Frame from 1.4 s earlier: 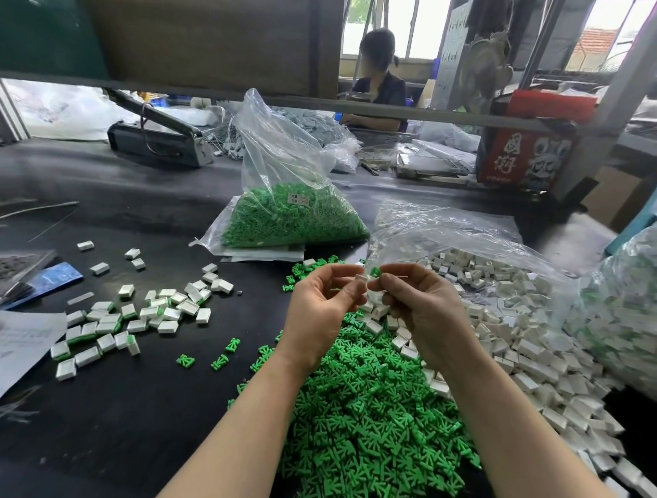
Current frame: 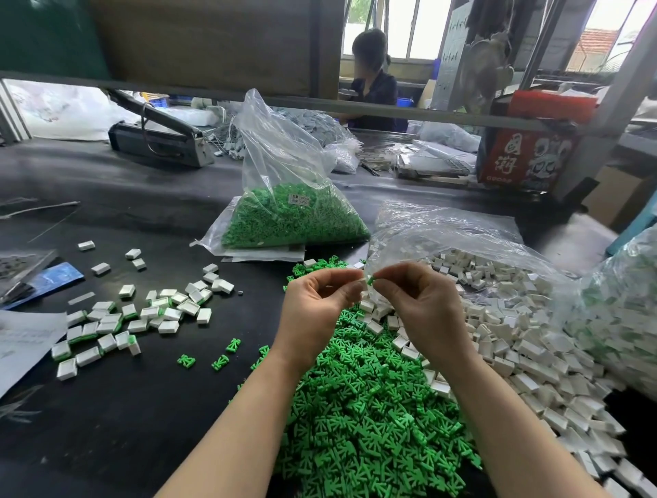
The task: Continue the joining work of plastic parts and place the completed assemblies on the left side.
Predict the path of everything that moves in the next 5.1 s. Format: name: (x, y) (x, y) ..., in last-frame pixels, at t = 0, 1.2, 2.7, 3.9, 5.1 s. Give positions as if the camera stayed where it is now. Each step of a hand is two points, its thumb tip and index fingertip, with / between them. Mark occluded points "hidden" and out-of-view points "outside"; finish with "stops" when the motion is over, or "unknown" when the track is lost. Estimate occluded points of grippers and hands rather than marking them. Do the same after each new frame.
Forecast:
white plastic housing: (364, 281) (364, 295) hidden hidden hidden
left hand: (366, 285)/(364, 274) (360, 300)/(362, 291) (361, 293)/(351, 314) (362, 298)/(352, 321) (359, 282)/(360, 270)
right hand: (375, 285)/(373, 277) (366, 297)/(377, 317) (366, 294)/(373, 317) (362, 296)/(363, 322) (359, 288)/(361, 284)

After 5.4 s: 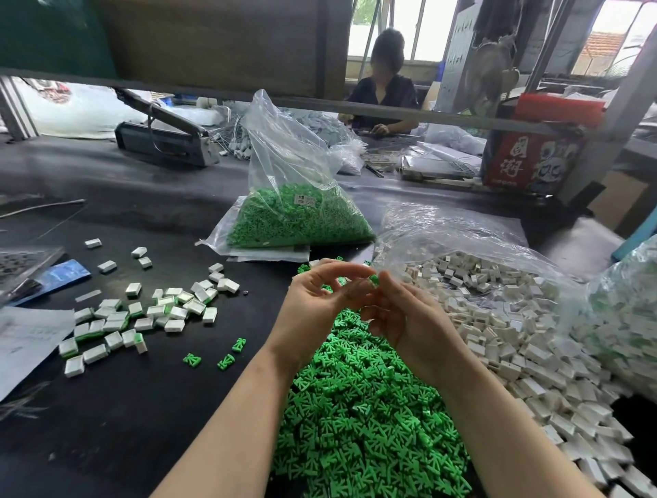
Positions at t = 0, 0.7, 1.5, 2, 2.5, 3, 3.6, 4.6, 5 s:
left hand: (372, 286)/(375, 274) (359, 284)/(372, 277) (367, 284)/(379, 277) (368, 287)/(368, 268) (369, 282)/(365, 269) (368, 288)/(359, 276) (376, 292)/(367, 284) (375, 292)/(357, 286) (377, 291)/(358, 285)
right hand: (380, 274)/(355, 287) (373, 284)/(357, 291) stops

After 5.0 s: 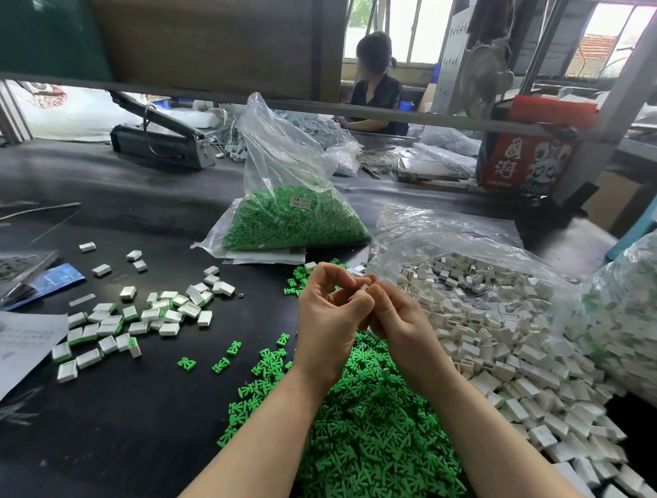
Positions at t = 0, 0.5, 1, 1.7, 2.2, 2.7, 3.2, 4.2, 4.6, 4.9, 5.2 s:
white plastic housing: (363, 287) (368, 279) (369, 279) (261, 293) (202, 300) stops
green plastic clip: hidden (376, 277) (376, 277) (263, 294) (202, 303) stops
white plastic housing: hidden hidden hidden hidden hidden hidden hidden (352, 294) (365, 291) (371, 288) (363, 285)
green plastic clip: hidden hidden hidden hidden hidden hidden hidden (362, 307) (385, 281) (376, 282) (386, 274)
left hand: (371, 293)/(352, 287) (370, 279)/(357, 279) (370, 281)/(364, 274) (231, 298)/(220, 299) (323, 303)/(322, 291) (361, 334)/(358, 319) (364, 297)/(371, 307) (362, 310)/(349, 291) (371, 301)/(362, 287) (373, 297)/(371, 284) (370, 291)/(366, 280)
right hand: (366, 286)/(345, 295) (382, 278)/(352, 297) (381, 279)/(359, 300) (368, 309)/(369, 321) (358, 333)/(351, 313) (371, 319)/(377, 316) (359, 304)/(358, 285) (364, 313)/(362, 310) (384, 285)/(380, 276) (378, 282)/(377, 276) (390, 274)/(390, 267)

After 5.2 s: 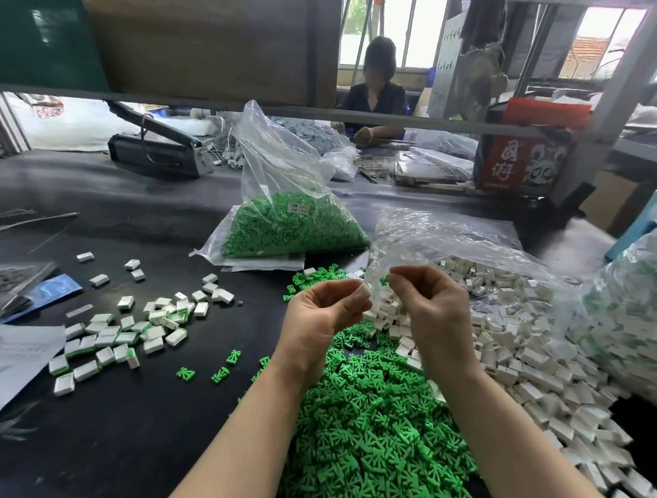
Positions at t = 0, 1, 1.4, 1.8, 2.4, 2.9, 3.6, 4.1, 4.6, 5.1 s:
green plastic clip: (385, 279) (373, 288) (370, 287) (367, 288) (365, 291) (365, 295) hidden hidden hidden hidden
left hand: (369, 297)/(366, 286) (371, 298)/(368, 287) (369, 298)/(365, 287) (366, 299)/(361, 289) (361, 304)/(359, 290) (359, 300)/(360, 288) (366, 298)/(385, 313) (367, 304)/(370, 320) (368, 312)/(378, 324) (369, 312)/(376, 325)
right hand: (389, 279)/(389, 273) (379, 284)/(379, 280) (376, 284)/(377, 280) (368, 291)/(369, 285) (366, 296)/(369, 291) (365, 299)/(369, 319) (368, 307)/(381, 329) (364, 313)/(373, 335) (367, 319)/(378, 338) (371, 323)/(370, 342)

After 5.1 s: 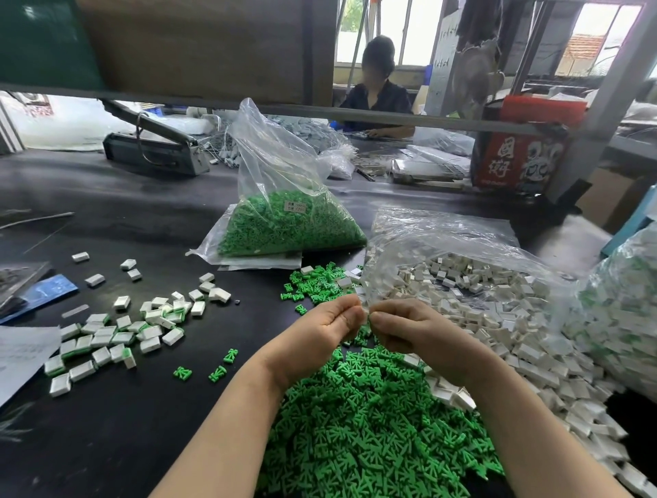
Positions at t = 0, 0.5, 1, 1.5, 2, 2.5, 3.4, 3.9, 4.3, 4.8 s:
left hand: (366, 310)/(373, 322) (362, 304)/(361, 322) (357, 291)/(368, 313) (361, 292)/(371, 317) (361, 290)/(374, 313) (357, 281)/(377, 277) (367, 282)/(375, 279) (360, 282)/(363, 274) stops
right hand: (368, 321)/(367, 339) (359, 312)/(366, 330) (366, 296)/(371, 320) (370, 290)/(365, 322) (366, 288)/(358, 321) (380, 271)/(351, 312) (375, 270)/(347, 288) (367, 275)/(337, 286) (363, 281)/(340, 291) (360, 284)/(338, 292)

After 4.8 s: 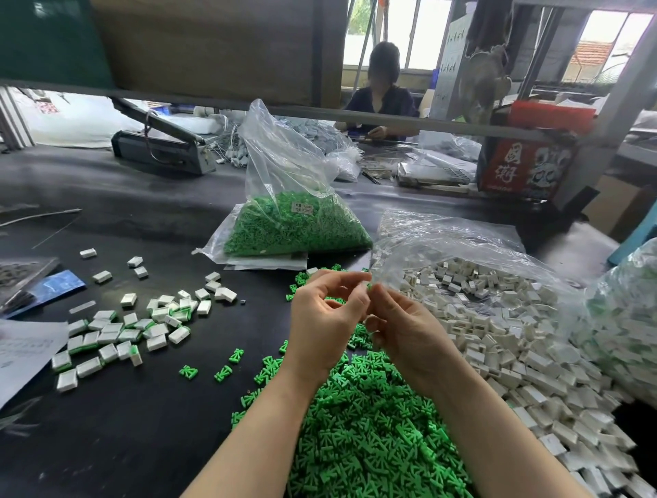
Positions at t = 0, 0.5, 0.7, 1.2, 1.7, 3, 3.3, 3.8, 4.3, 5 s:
right hand: (369, 287)/(346, 294) (369, 291)/(349, 301) (372, 290)/(351, 303) (370, 287)/(344, 294) (376, 287)/(347, 302) (369, 286)/(349, 293) (376, 283)/(349, 297) (373, 288)/(347, 296) (368, 292)/(345, 292) (384, 281)/(361, 293)

